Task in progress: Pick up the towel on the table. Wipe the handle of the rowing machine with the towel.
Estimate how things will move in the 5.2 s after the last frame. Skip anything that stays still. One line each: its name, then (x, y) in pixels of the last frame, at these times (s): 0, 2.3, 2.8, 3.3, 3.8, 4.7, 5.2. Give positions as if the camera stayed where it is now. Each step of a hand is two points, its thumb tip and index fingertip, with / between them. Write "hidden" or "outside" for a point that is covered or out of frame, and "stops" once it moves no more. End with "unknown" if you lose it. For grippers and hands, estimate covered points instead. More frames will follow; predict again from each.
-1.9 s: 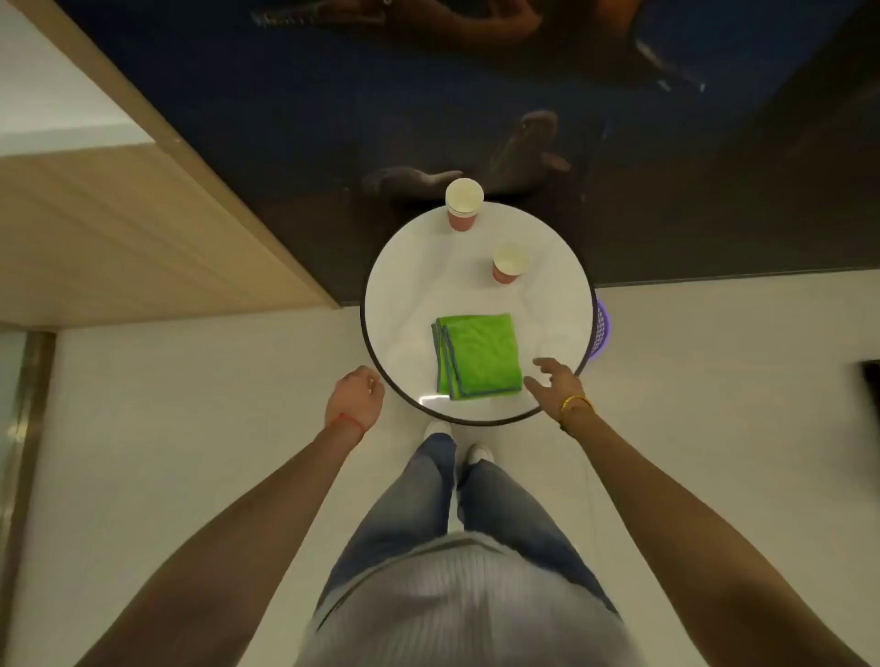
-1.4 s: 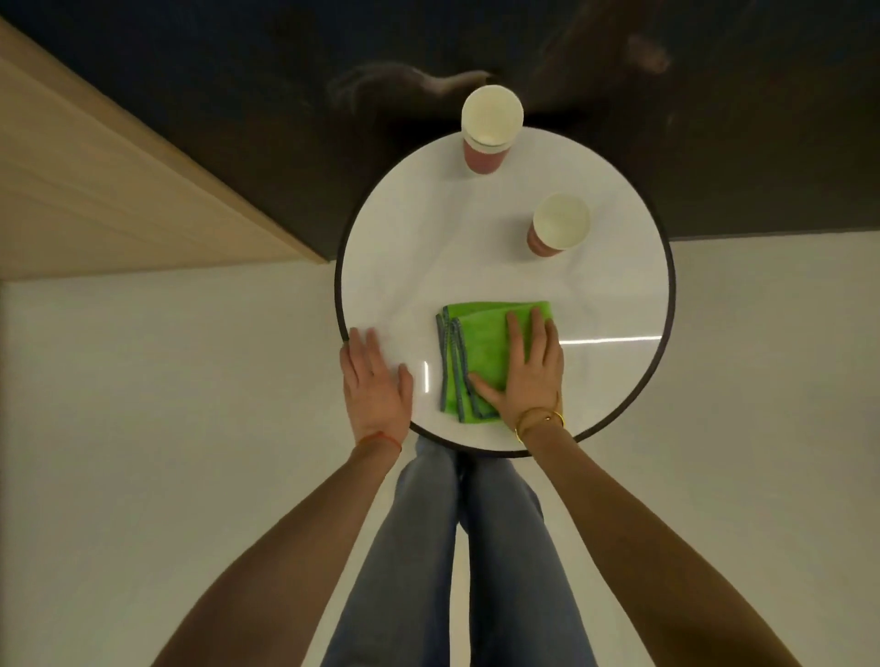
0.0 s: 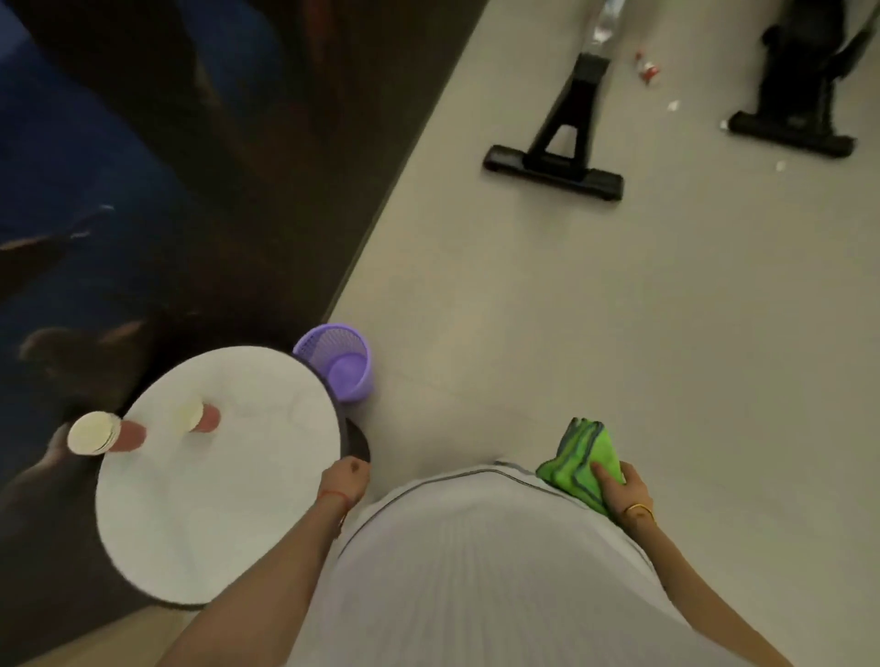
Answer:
green towel with gray trim: (583, 466) outside outside outside outside outside outside
left hand: (367, 467)/(367, 481) outside outside outside outside outside outside
right hand: (593, 464)/(607, 468) outside/(858, 16) outside outside outside outside outside

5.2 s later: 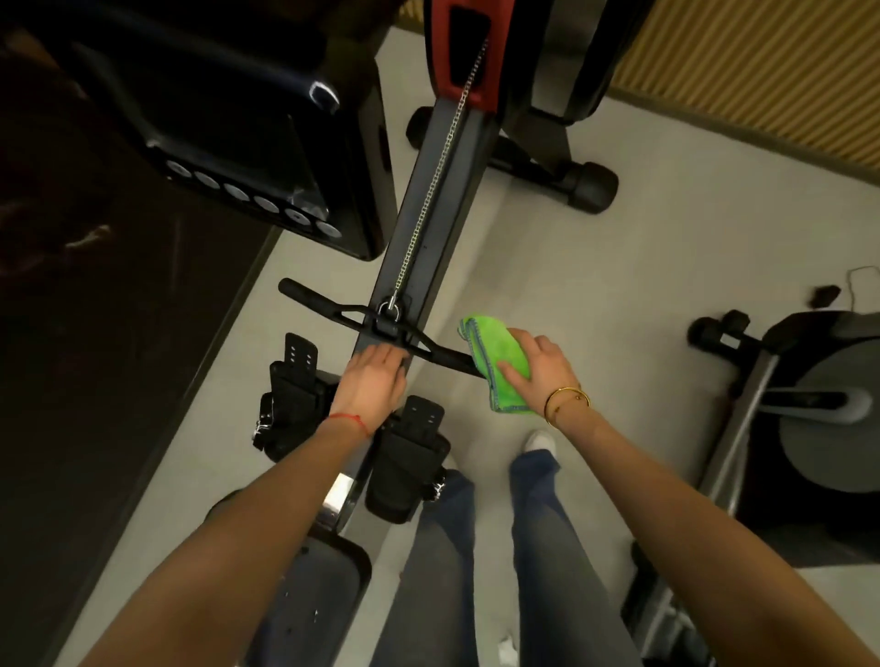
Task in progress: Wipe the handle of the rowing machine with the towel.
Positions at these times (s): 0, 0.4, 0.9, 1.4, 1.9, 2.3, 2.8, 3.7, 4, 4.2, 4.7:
green towel with gray trim: (496, 362) (471, 355) (447, 357) (436, 355) (457, 361) (451, 360) (482, 368) (471, 364) (445, 353) (478, 365) (501, 375)
left hand: (399, 369)/(404, 354) (425, 346)/(430, 327) (414, 340)/(417, 328) stops
right hand: (501, 365)/(513, 336) (478, 357)/(489, 331) (441, 369)/(448, 326) (432, 365)/(443, 332) (452, 372)/(464, 342) (446, 370)/(457, 340) (473, 378)/(484, 349) (464, 375)/(475, 345) (438, 368)/(446, 337) (469, 375)/(481, 347) (492, 383)/(507, 355)

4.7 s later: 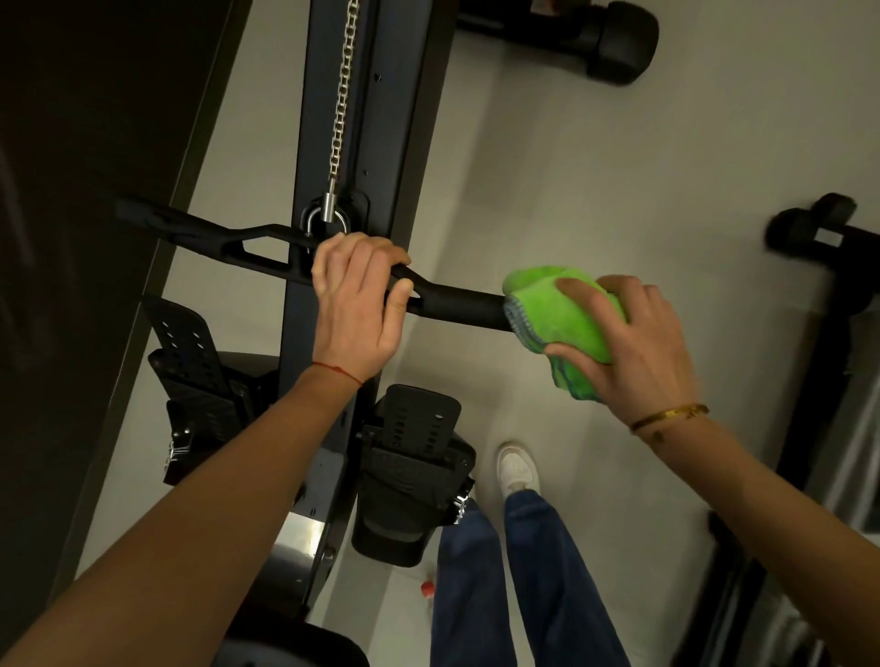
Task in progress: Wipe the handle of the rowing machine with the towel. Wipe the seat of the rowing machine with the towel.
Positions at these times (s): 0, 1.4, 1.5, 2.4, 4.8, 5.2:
green towel with gray trim: (562, 322) outside outside outside outside outside
left hand: (398, 272)/(399, 261) outside outside outside outside outside
right hand: (548, 339)/(569, 283) outside/(721, 618) outside/(661, 649) outside outside outside

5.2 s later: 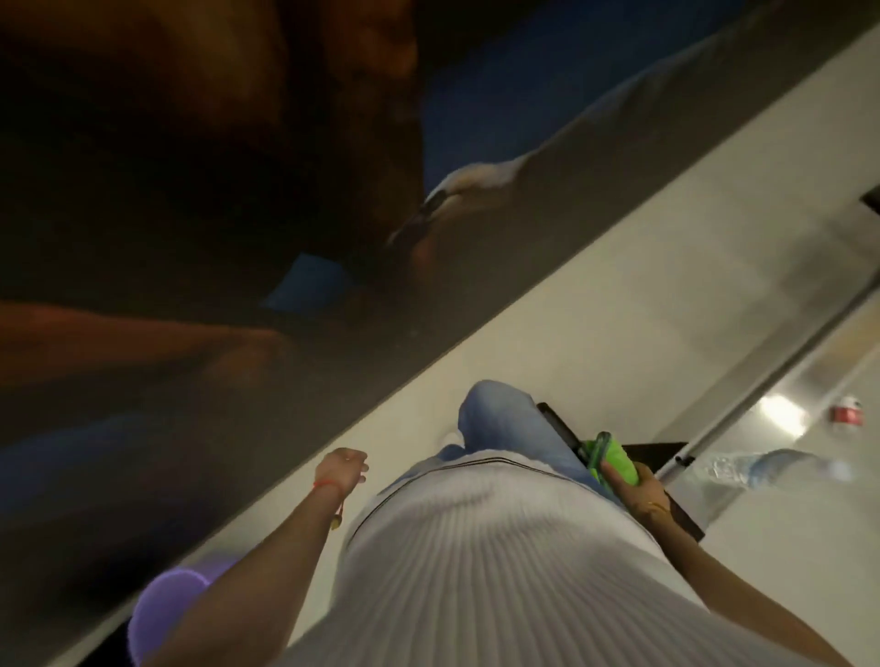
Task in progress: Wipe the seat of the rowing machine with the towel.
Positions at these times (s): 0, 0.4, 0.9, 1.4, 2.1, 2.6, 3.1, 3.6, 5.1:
green towel with gray trim: (609, 463) (686, 389) (781, 297) (860, 209) outside outside outside outside outside
left hand: (361, 458)/(364, 464) (450, 321)/(456, 326) (567, 210)/(570, 218) (706, 90)/(702, 101) (837, 13)/(835, 20) outside outside outside outside

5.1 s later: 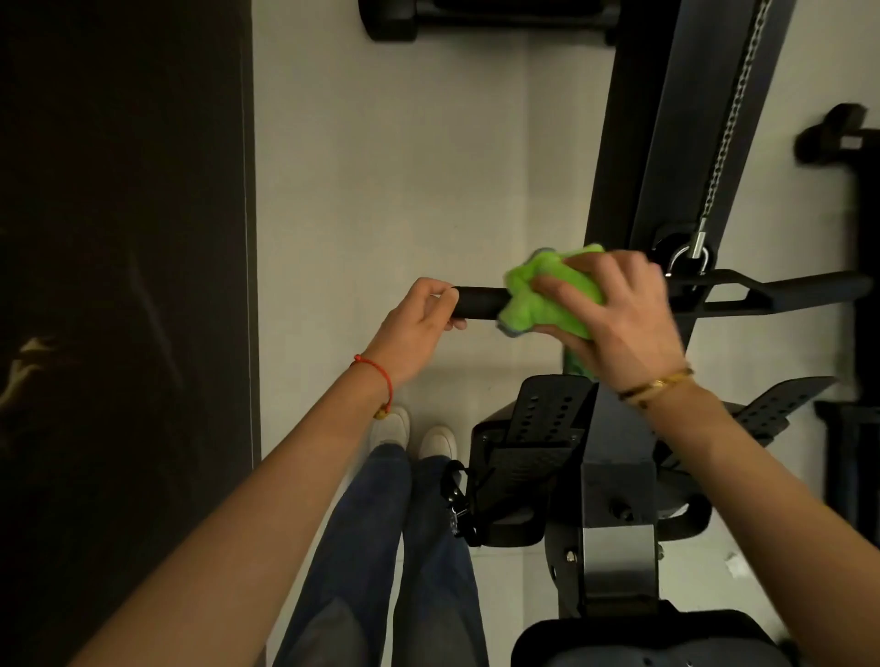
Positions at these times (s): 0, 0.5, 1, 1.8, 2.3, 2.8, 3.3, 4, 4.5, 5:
green towel with gray trim: (553, 296) (567, 297) (571, 299) (628, 400) outside outside outside outside outside outside
left hand: (454, 291)/(460, 296) (451, 288)/(459, 295) (452, 288)/(459, 296) (429, 336)/(428, 317) outside outside outside outside outside outside
right hand: (535, 316)/(543, 272) (557, 314)/(565, 267) (559, 315)/(564, 269) (625, 356)/(671, 303) outside outside outside outside outside outside

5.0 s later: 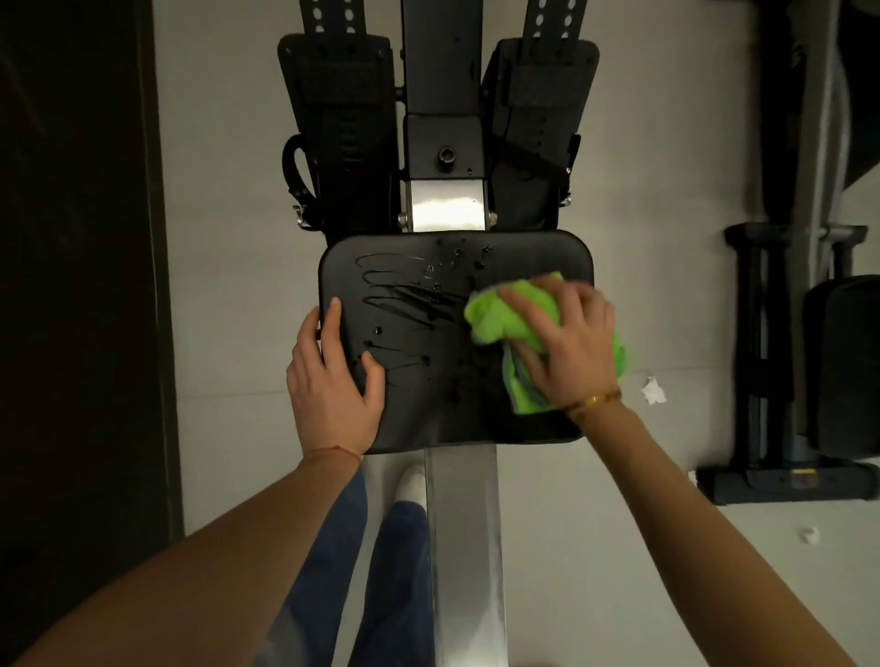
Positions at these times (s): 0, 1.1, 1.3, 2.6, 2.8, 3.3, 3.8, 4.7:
green towel with gray trim: (532, 337) (548, 286) (553, 329) (481, 328) (476, 335) (490, 346) (489, 317) (542, 292)
right hand: (508, 327)/(508, 281) (526, 270)/(536, 223) (531, 326)/(542, 280) (452, 316)/(455, 273) (451, 339)/(455, 292) (469, 345)/(470, 300) (466, 318)/(472, 271) (523, 278)/(526, 233)

